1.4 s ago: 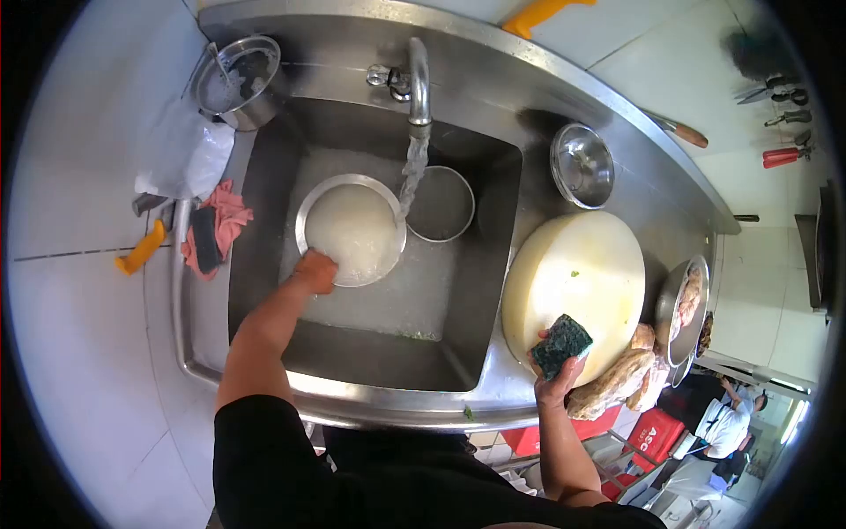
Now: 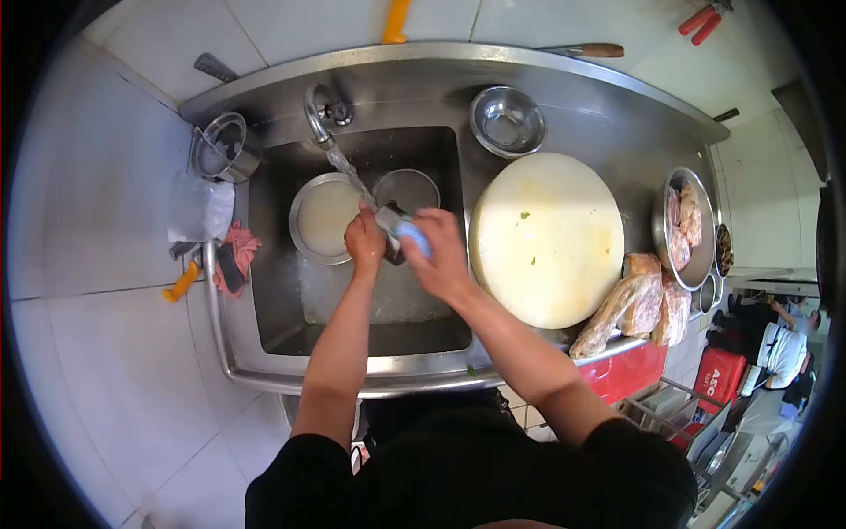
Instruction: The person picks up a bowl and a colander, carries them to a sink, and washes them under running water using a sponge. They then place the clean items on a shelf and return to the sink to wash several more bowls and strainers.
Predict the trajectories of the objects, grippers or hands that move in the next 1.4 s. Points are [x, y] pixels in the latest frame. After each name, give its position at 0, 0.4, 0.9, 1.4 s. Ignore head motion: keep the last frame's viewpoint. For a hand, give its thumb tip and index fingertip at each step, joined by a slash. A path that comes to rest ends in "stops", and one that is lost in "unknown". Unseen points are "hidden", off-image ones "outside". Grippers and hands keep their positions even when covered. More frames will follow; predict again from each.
small steel cup: [395, 230] [371, 208] [386, 201] [359, 200]
left hand: [362, 200]/[375, 220] [344, 201]/[360, 203] [390, 221]/[385, 197] [351, 188]/[344, 180]
right hand: [409, 241]/[414, 224] [399, 212]/[379, 211] [398, 198]/[407, 208] [362, 202]/[360, 188]

